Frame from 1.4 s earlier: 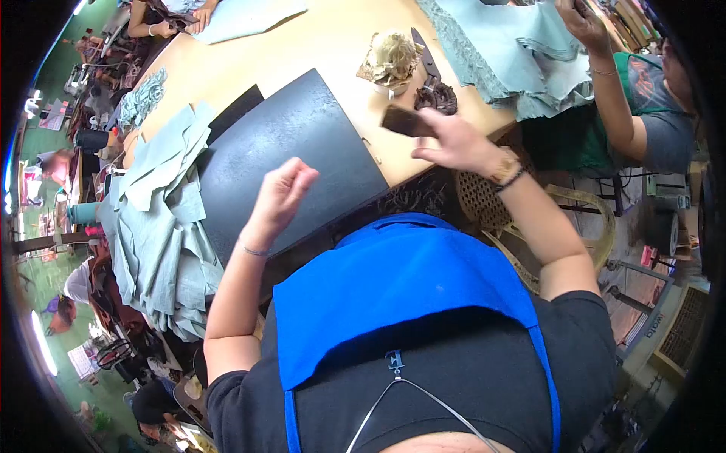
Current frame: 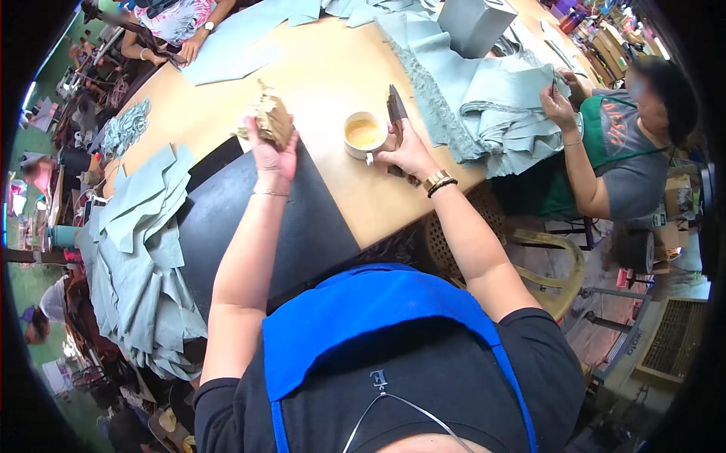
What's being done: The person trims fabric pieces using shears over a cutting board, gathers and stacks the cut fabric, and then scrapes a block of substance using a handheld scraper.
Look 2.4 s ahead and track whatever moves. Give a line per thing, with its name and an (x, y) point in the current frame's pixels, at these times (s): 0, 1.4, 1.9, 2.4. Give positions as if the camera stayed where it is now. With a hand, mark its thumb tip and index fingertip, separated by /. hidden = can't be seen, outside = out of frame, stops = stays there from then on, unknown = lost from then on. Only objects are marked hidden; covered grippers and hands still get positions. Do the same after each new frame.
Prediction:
dark flat handheld scraper: (396, 113) (397, 135) (353, 145) (254, 143)
crumpled yellowish cover: (270, 119) (381, 121) stops
white mug of yellow paste: (364, 134) (364, 134) (371, 168) (374, 166)
black cutting board: (263, 226) (263, 226) (246, 238) (231, 245)
left hand: (246, 116)/(268, 107) (344, 140)/(332, 118) (226, 301)/(204, 293) (224, 325)/(191, 300)
right hand: (373, 156)/(390, 126) (382, 160)/(399, 147) (357, 184)/(363, 146) (260, 155)/(268, 141)

